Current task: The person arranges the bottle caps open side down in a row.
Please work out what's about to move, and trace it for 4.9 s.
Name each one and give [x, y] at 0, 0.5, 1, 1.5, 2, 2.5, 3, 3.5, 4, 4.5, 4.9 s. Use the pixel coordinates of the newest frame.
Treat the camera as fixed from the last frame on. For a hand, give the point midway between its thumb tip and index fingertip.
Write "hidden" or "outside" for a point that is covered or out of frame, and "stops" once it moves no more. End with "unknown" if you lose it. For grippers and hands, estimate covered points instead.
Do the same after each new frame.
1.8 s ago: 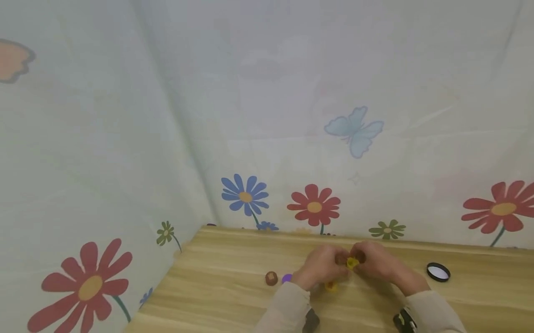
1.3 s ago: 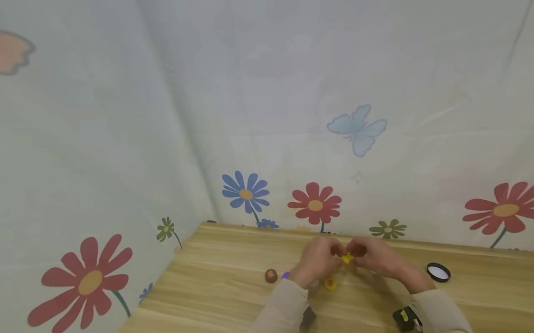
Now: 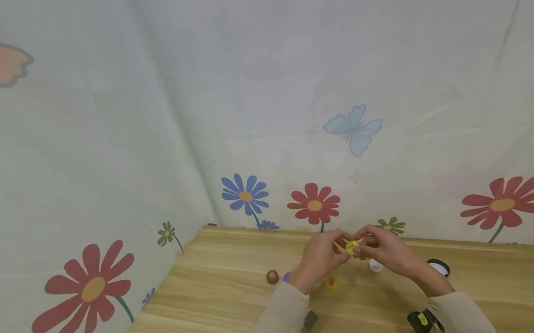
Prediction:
yellow bottle cap: [353, 249] [348, 250] [349, 263] [349, 271] [350, 277] [351, 281] [352, 283] stops
white bottle cap with gray print: [376, 265] [376, 265] [376, 265] [376, 265] [376, 265] [376, 265] [376, 265] [376, 265] [376, 264] [372, 261] [370, 252]
left hand: [344, 246] [340, 250] [339, 261] [340, 269] [340, 275] [341, 279] [341, 280] [358, 258] [360, 258] [361, 260] [361, 255]
right hand: [346, 243] [342, 252] [345, 263] [345, 271] [346, 276] [348, 279] [351, 278] [364, 256] [368, 261] [363, 257] [363, 251]

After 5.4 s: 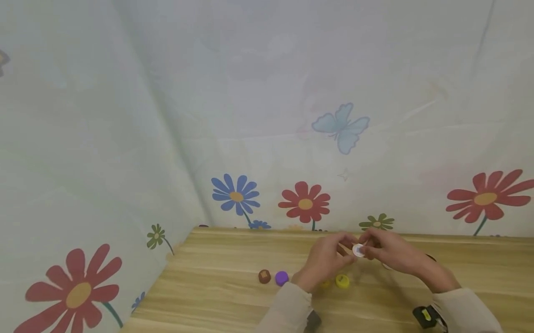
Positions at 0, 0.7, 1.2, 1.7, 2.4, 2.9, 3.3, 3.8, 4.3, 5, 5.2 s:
white bottle cap with gray print: [359, 251] [359, 260] [360, 272] [360, 277] [362, 280] stops
white bottle cap with pink print: hidden hidden hidden hidden hidden [390, 263] [389, 262] [380, 260] [382, 260] [380, 267] [380, 273]
left hand: [349, 248] [351, 258] [351, 271] [352, 275] [353, 272] [372, 255] [373, 256] [373, 259] [372, 256] [370, 266] [370, 272]
right hand: [351, 246] [353, 260] [356, 270] [356, 274] [358, 272] [377, 252] [381, 258] [375, 257] [375, 255] [375, 267] [376, 272]

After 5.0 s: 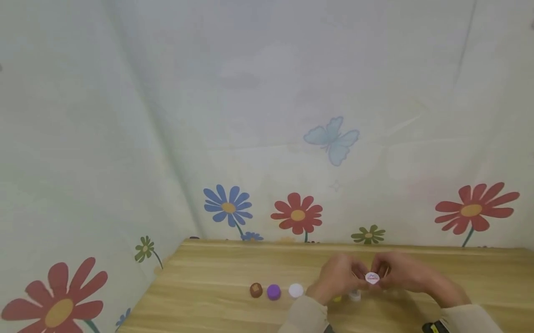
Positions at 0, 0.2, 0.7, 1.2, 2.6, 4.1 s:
white bottle cap with pink print: [372, 277] [372, 284] [373, 291] [374, 291] hidden [374, 293]
large black cap with white liner: [418, 271] [418, 271] [418, 271] [418, 271] [414, 272] [398, 269]
left hand: [363, 277] [363, 283] [364, 290] [369, 288] [400, 271] [386, 265]
right hand: [368, 278] [368, 284] [370, 290] [370, 287] [405, 268] [391, 261]

